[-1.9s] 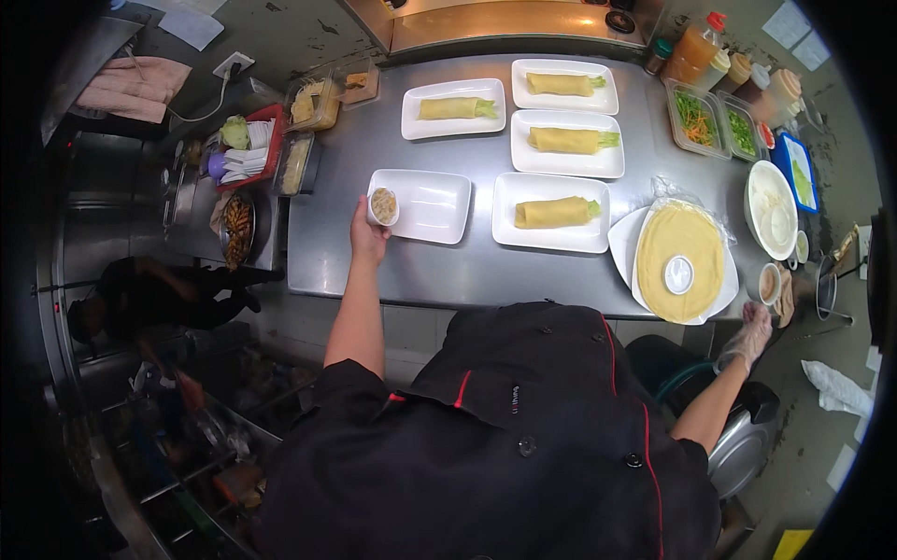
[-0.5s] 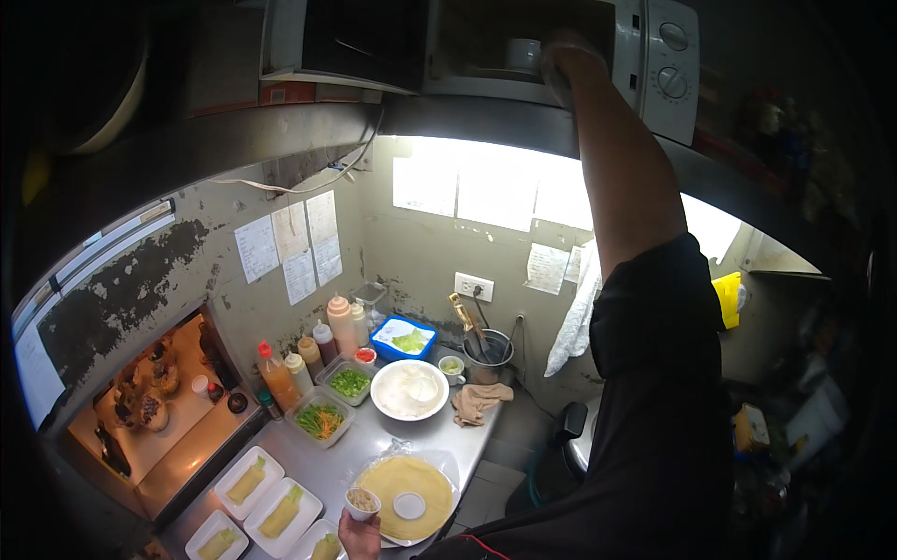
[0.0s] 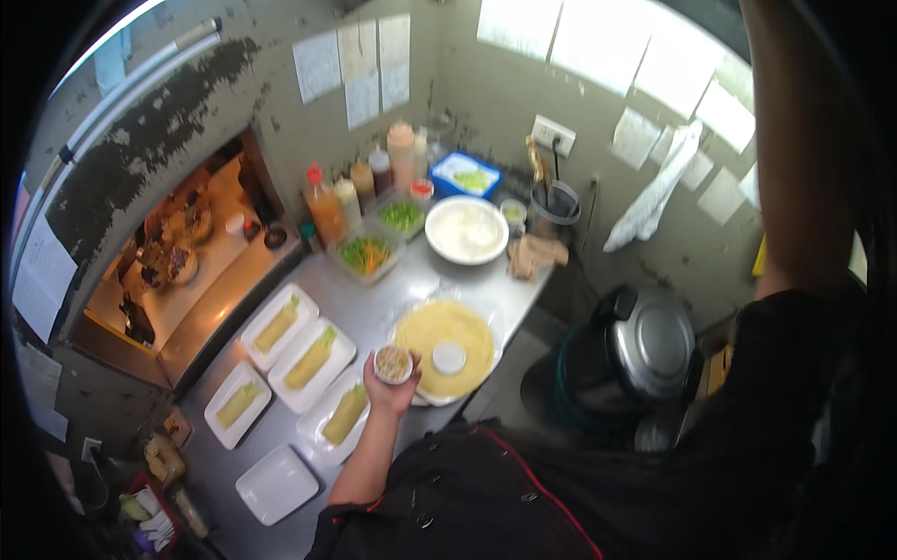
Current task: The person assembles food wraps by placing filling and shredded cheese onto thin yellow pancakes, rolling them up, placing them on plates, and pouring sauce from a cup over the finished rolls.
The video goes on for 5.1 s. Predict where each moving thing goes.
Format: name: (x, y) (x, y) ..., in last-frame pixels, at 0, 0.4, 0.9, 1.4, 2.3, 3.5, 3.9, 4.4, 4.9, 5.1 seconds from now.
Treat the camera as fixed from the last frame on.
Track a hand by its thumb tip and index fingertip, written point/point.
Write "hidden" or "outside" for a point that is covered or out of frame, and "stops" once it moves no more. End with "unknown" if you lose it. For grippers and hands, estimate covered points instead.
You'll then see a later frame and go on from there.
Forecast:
small white filling cup: (392, 365) (390, 368) (396, 360) (406, 354) (515, 395) hidden hidden hidden hidden hidden
small white portion cup: (448, 358) (448, 358) (448, 358) (448, 358) (537, 410) hidden hidden hidden hidden hidden
left hand: (370, 357)/(396, 350) (368, 355)/(389, 348) (376, 349)/(390, 344) (384, 352)/(396, 334) (518, 419)/(516, 370) (423, 399)/(421, 395) (435, 399)/(432, 394) (437, 394)/(436, 391) (436, 386)/(437, 378) (435, 385)/(437, 374)

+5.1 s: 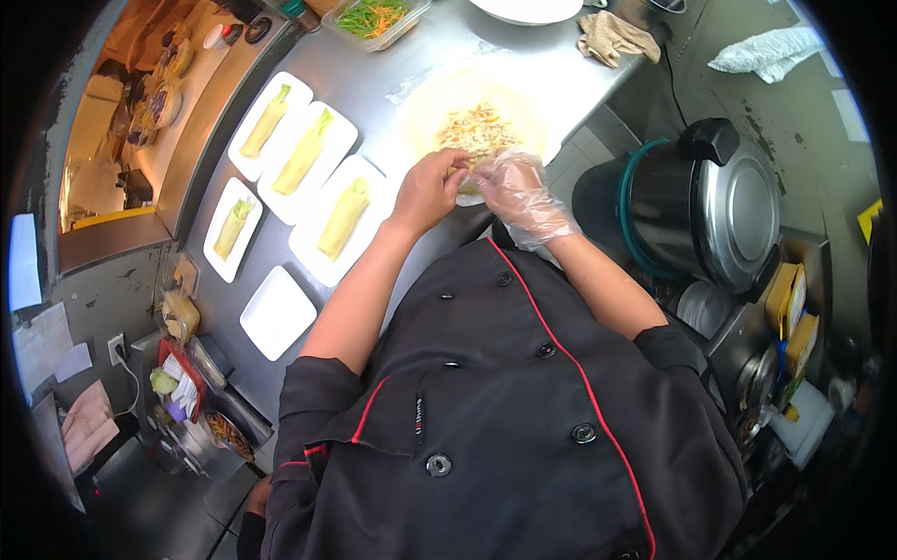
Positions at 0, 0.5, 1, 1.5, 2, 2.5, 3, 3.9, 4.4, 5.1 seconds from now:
thin yellow pancake wrap: (474, 129) (473, 132) (485, 131) (482, 127) (493, 118) (479, 117) (474, 121) (486, 122) (484, 118) (479, 109)
left hand: (462, 174)/(466, 159) (453, 161)/(448, 154) (466, 144)/(460, 134) (466, 156)/(460, 119) (476, 125)/(470, 103) (467, 136)/(453, 111) (442, 130)/(437, 134) (465, 148)/(476, 124) (464, 151)/(497, 128) (468, 151)/(498, 141)
right hand: (479, 178)/(482, 176) (489, 183)/(496, 170) (521, 163)/(517, 149) (515, 139)/(508, 129) (535, 115)/(538, 107) (514, 144)/(506, 105) (469, 148)/(460, 126) (537, 143)/(540, 142) (504, 166)/(485, 151) outside

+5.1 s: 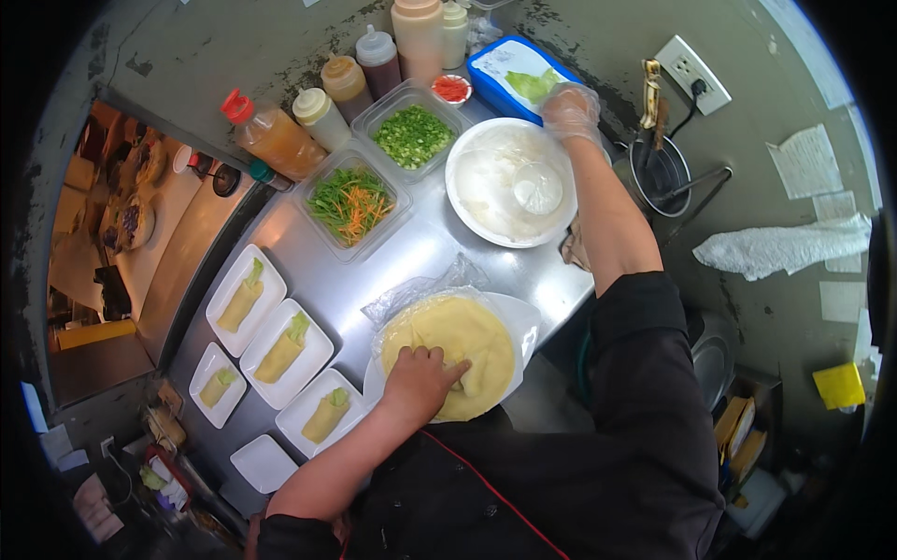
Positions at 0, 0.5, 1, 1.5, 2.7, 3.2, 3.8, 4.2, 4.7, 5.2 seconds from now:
thin yellow pancake wrap: (451, 351) (452, 354) (453, 349) (453, 351) (452, 347) (455, 320) (457, 332) (451, 327) (452, 320) (452, 306)
green lettuce leaf: (541, 87) (518, 78) hidden hidden hidden hidden hidden hidden hidden hidden
left hand: (438, 380)/(467, 364) (443, 383)/(465, 365) (445, 380)/(468, 365) (445, 380)/(468, 364) (432, 374)/(433, 357) (431, 334)/(413, 301) (433, 352)/(421, 329) (437, 350)/(434, 326) (428, 351)/(430, 320) (433, 320)/(430, 300)
right hand: (546, 98)/(556, 99) (521, 78)/(521, 68) (534, 66)/(537, 64) (566, 101)/(566, 97) (490, 378)/(489, 360) (485, 339)/(496, 313) (506, 359)/(506, 350) (473, 361)/(478, 341) (475, 347)/(474, 313) (479, 336)/(471, 300)

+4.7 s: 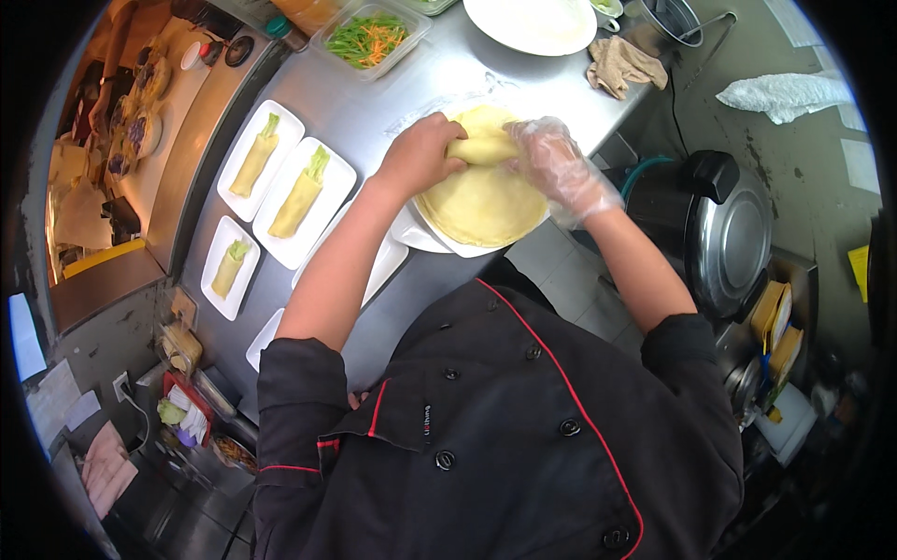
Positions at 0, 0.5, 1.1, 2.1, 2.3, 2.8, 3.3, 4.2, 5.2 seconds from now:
thin yellow pancake wrap: (484, 146) (482, 131) (482, 117) (264, 355) (275, 356) (283, 355) (268, 313) stops
green lettuce leaf: hidden hidden hidden hidden hidden (304, 334) (286, 295) stops
white rectangular plate: (262, 344) (262, 344) (262, 344) (262, 344) (262, 344) (262, 344) (294, 340) (270, 314) (270, 314)
clear plastic film: (451, 98) hidden hidden hidden hidden hidden hidden (500, 91) (483, 177)
left hand: (460, 170)/(461, 137) (464, 136)/(459, 122) (483, 129)/(494, 130) (282, 352)/(280, 342) (293, 356)/(296, 340) (294, 349)/(275, 334) (277, 368)/(272, 361) (340, 238)/(338, 224) (457, 273)/(445, 270)
right hand: (511, 163)/(507, 126) (514, 150)/(502, 113) (496, 126)/(475, 99) (283, 351)/(262, 338) (298, 348)/(273, 341) (309, 328)/(285, 321) (357, 328)/(367, 321) (556, 119)/(552, 91) (555, 199)/(549, 194)

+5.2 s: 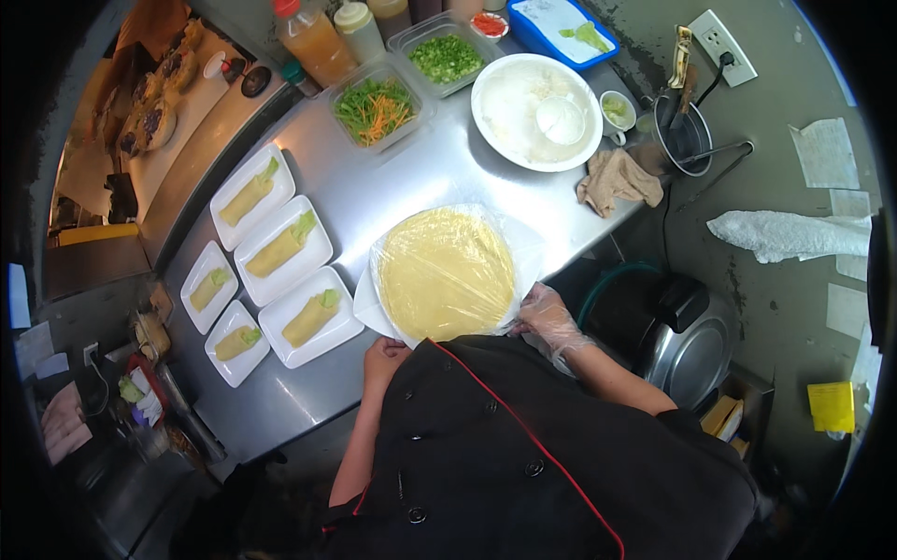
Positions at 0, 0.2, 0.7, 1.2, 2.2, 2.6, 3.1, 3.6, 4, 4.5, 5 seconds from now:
white sauce mug: hidden hidden hidden hidden hidden hidden hidden hidden hidden (205, 253) (187, 289)
plate of stacked yellow pancakes: (444, 279) (445, 257) (424, 208) stops
clear plastic film: (448, 276) (450, 254) (427, 206) stops
left hand: (410, 348)/(401, 342) (413, 326)/(406, 322) (420, 320)/(425, 311) (402, 352)/(410, 346) (253, 389)/(274, 308) unknown
right hand: (514, 305)/(511, 297) (518, 278)/(512, 271) (621, 153)/(613, 160) (609, 111)/(612, 110) unknown

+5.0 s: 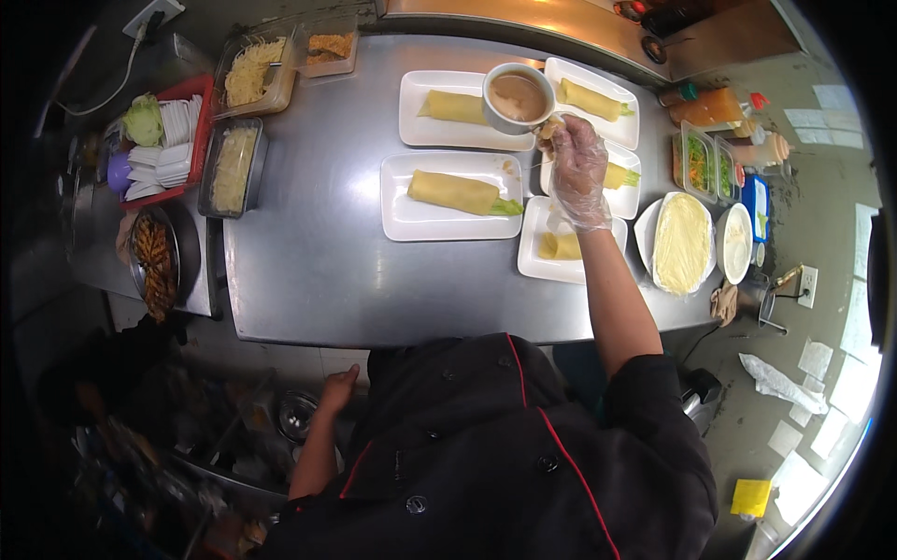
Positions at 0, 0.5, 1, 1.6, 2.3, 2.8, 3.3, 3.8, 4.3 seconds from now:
white sauce mug: (517, 98) (504, 93) (492, 87) (292, 159) (303, 154) (303, 154) (303, 154) (303, 154) hidden
left hand: (355, 365)/(353, 389) (357, 367)/(359, 391) (357, 367)/(363, 391) (349, 354)/(357, 380) (445, 277)/(429, 291) (588, 341)/(567, 326) unknown
right hand: (555, 130)/(552, 124) (548, 120)/(547, 112) (537, 116)/(538, 105) (335, 161)/(333, 156) (720, 319)/(717, 317) (708, 264)/(720, 266) (778, 360)/(777, 304) (621, 442)/(488, 270) unknown

